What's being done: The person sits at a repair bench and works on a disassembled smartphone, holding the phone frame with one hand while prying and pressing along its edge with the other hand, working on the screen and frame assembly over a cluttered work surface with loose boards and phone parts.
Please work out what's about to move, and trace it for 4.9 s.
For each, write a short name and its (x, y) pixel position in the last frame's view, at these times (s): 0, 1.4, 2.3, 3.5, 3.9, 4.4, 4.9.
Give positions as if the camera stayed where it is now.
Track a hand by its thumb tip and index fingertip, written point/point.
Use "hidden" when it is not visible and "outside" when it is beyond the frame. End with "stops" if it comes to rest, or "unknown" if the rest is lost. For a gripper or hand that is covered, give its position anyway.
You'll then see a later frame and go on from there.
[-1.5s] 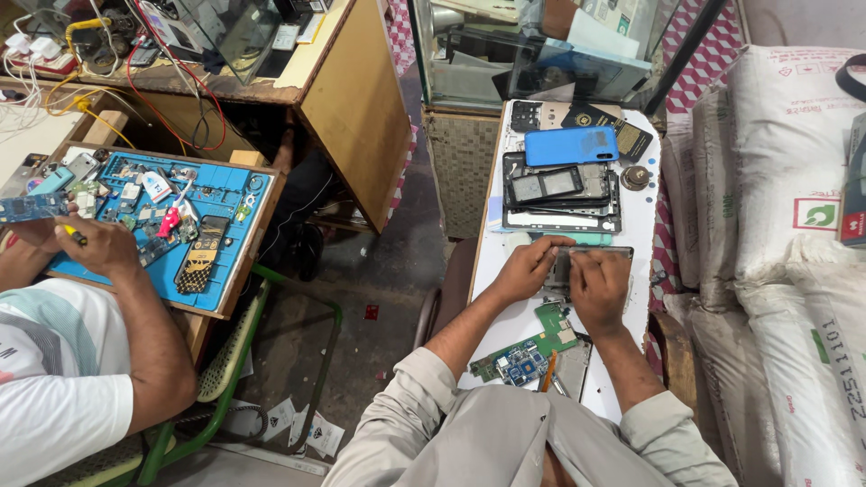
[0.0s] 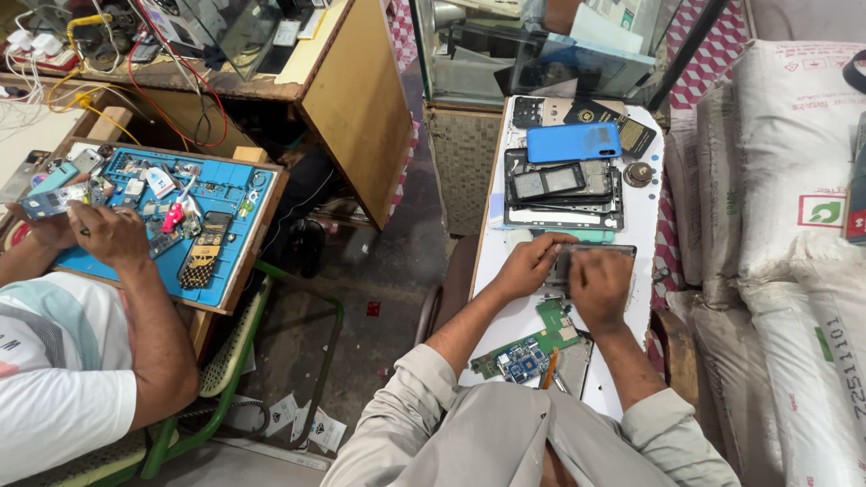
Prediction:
dark gray smartphone screen and frame assembly: (591, 264) (590, 263) (603, 251) stops
left hand: (561, 245)/(574, 238) (574, 273)/(579, 234) stops

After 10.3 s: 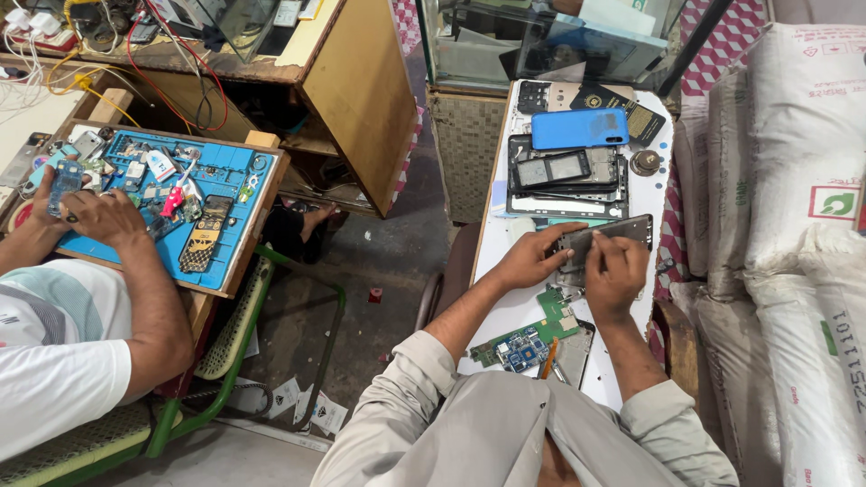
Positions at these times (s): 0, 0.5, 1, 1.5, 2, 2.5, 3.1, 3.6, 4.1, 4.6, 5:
right hand: (589, 235)/(589, 226) (589, 233)/(589, 225) (586, 235)/(586, 228) (577, 242)/(577, 235) (596, 232)/(596, 224) (579, 239)/(580, 233) (579, 239)/(576, 232) (595, 232)/(592, 223) (580, 241)/(576, 230) (574, 245)/(568, 236) (585, 239)/(582, 230)

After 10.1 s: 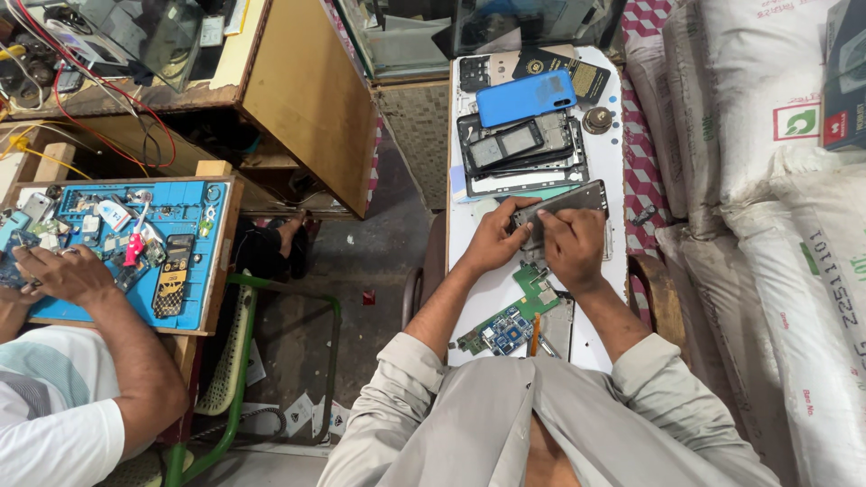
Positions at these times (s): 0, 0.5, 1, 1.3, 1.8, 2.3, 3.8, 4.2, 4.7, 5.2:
right hand: (551, 215)/(544, 205) (600, 204)/(603, 200) (552, 219)/(551, 213) stops

